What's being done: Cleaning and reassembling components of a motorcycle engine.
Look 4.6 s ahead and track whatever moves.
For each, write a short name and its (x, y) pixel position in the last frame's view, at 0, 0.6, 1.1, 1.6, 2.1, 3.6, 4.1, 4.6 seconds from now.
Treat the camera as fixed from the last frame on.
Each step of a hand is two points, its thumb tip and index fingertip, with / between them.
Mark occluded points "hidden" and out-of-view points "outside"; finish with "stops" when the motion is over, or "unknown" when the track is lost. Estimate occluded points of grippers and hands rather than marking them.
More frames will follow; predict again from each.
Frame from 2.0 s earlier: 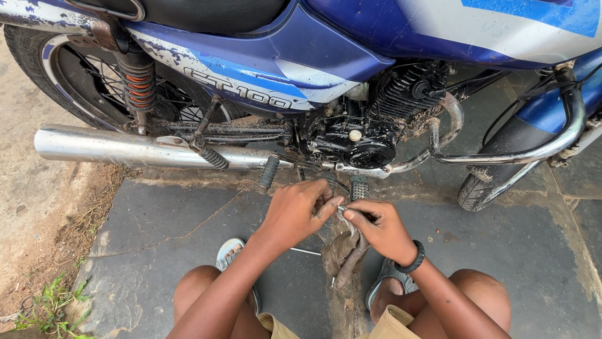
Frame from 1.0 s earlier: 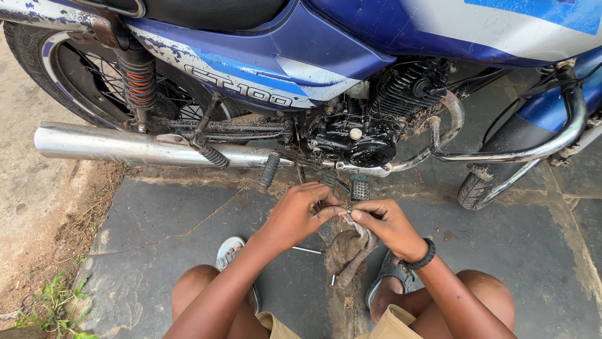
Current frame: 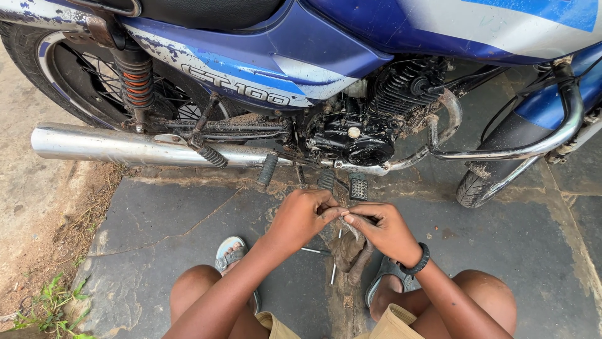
dirty grey-brown rag: (349, 246) (355, 235) (340, 245) (346, 235) (335, 234) (342, 224) (340, 212) (338, 230)
small metal bolts: (342, 212) (346, 215) (343, 207) (350, 204) (345, 204) (327, 193) (341, 195) (343, 196)
left hand: (342, 214)/(335, 209) (338, 216)/(337, 206) (344, 213)/(336, 207) (352, 216)/(346, 208) (345, 206)/(340, 203) (327, 183)/(330, 176) (341, 195)/(341, 182) (341, 198)/(345, 185)
right hand: (347, 219)/(344, 213) (374, 190)/(363, 189) (349, 214)/(343, 203) (359, 201)/(357, 193) (350, 210)/(345, 195) (367, 198)/(362, 187) (355, 195)/(352, 179) (358, 197)/(352, 190)

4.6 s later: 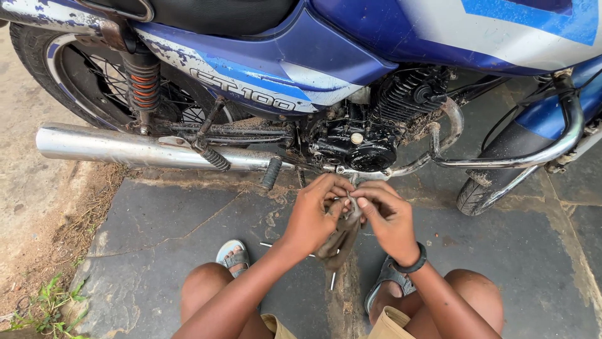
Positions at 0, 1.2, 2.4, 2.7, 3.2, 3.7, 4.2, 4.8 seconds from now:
dirty grey-brown rag: (340, 234) (344, 240) (353, 239) (351, 215) (338, 243) (346, 233) (342, 224) (337, 242)
small metal bolts: (346, 200) (345, 200) (356, 208) (347, 198) (345, 199) (343, 199) (341, 199) (346, 199)
left hand: (344, 202)/(349, 189) (345, 200)/(334, 205) (353, 211)/(340, 210) (345, 197)/(337, 207) (348, 207)/(343, 206) (354, 215)/(345, 208) (341, 205)/(347, 197) (340, 206)/(340, 197)
right hand: (361, 201)/(354, 194) (350, 205)/(351, 195) (379, 190)/(369, 190) (361, 209)/(356, 191) (365, 206)/(358, 196) (370, 202)/(357, 201) (360, 206)/(358, 192) (360, 209)/(354, 196)

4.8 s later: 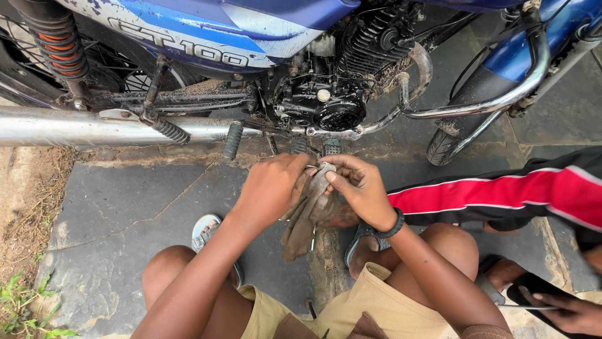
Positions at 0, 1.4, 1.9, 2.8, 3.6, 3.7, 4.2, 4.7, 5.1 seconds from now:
dirty grey-brown rag: (307, 213) (312, 197) (334, 190) (323, 176) (316, 178) (315, 181) (318, 188) (336, 226) (326, 208)
small metal bolts: (311, 168) hidden hidden (325, 136) (312, 146) (312, 145) (315, 151) (318, 171) (312, 169)
left hand: (306, 176)/(305, 166) (318, 175)/(305, 173) (318, 128)/(320, 155) (320, 141)/(317, 138) (308, 152)/(300, 152) (308, 150)/(300, 152) (309, 153)/(306, 149) (315, 176)/(316, 172) (309, 175)/(308, 173)
right hand: (328, 176)/(321, 163) (334, 154)/(324, 163) (364, 135)/(357, 123) (334, 136)/(334, 132) (319, 146)/(319, 148) (319, 146)/(318, 147) (323, 152)/(321, 151) (328, 172)/(328, 169) (322, 168)/(317, 168)

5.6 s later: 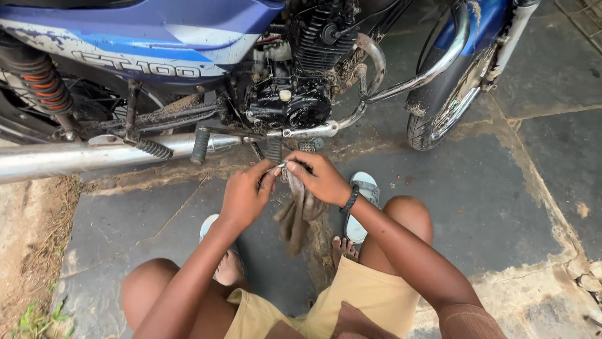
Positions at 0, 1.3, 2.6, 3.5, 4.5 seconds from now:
dirty grey-brown rag: (297, 209) (305, 166) (288, 184) (300, 197) (288, 181)
small metal bolts: (280, 166) (287, 146) hidden hidden (277, 160)
left hand: (277, 170)/(276, 166) (285, 152)/(286, 155) (279, 163)/(284, 171) (281, 174)/(280, 170) (279, 164)/(281, 162)
right hand: (288, 165)/(285, 166) (307, 137)/(302, 132) (288, 160)/(292, 160) (296, 161)/(290, 176) (307, 150)/(307, 142)

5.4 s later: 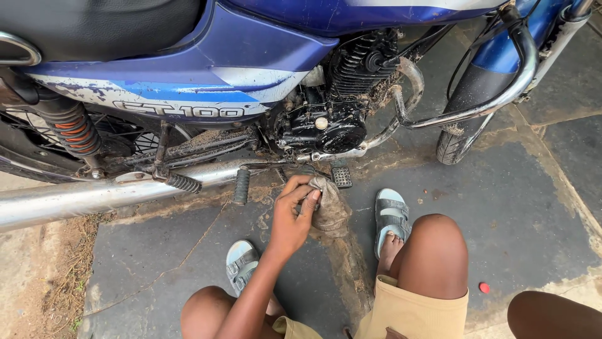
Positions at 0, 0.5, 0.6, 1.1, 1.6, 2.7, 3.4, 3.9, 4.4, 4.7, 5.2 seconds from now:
dirty grey-brown rag: (329, 207) (327, 207) (327, 208) (325, 210) (321, 207) (345, 200) (345, 211) (358, 207) (352, 213) (342, 242) (349, 215)
small metal bolts: (313, 191) (312, 192) (311, 193) (310, 193) (304, 193) hidden hidden (345, 188) hidden hidden hidden
left hand: (319, 193)/(318, 191) (317, 194)/(317, 197) (317, 194)/(316, 196) (314, 195)/(315, 197) (308, 194)/(310, 194) (339, 187)/(336, 183) (337, 199)/(337, 194) (345, 192)/(337, 190) (341, 208)/(341, 201) (346, 197)/(343, 195) (344, 199)/(342, 194)
right hand: (457, 240)/(447, 233) (461, 230)/(450, 225) (460, 230)/(449, 225) (513, 295)/(477, 279) (413, 221)/(392, 219) (352, 189)/(349, 184) (351, 182)/(349, 191) (381, 171)/(368, 177) (353, 180)/(342, 184) (357, 179)/(353, 184) (351, 184)/(346, 191)

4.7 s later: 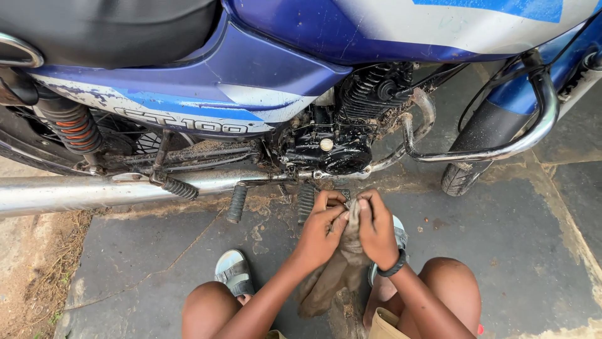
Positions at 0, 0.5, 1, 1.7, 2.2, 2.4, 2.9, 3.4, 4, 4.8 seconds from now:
dirty grey-brown rag: (339, 264) (348, 236) (335, 265) (344, 250) (352, 224) (362, 221) (338, 232) (297, 274) (308, 302) (319, 291)
small metal bolts: hidden hidden hidden (343, 207) (350, 215) (353, 218) (331, 194) (311, 185) (271, 167) (291, 149)
left hand: (348, 218)/(345, 216) (345, 221)/(344, 215) (341, 220)/(346, 213) (342, 211)/(339, 222) (345, 225)/(348, 217) (350, 225)/(355, 216) (333, 203)/(334, 184) (311, 182)/(309, 173) (271, 170)/(269, 161) (292, 150)/(287, 145)
right hand: (362, 201)/(356, 205) (354, 205)/(348, 211) (350, 214)/(355, 208) (381, 203)/(377, 203) (359, 207)/(363, 204) (376, 199)/(377, 197) (346, 204)/(346, 204) (291, 285)/(293, 277) (312, 287)/(313, 278) (311, 265)/(301, 245)

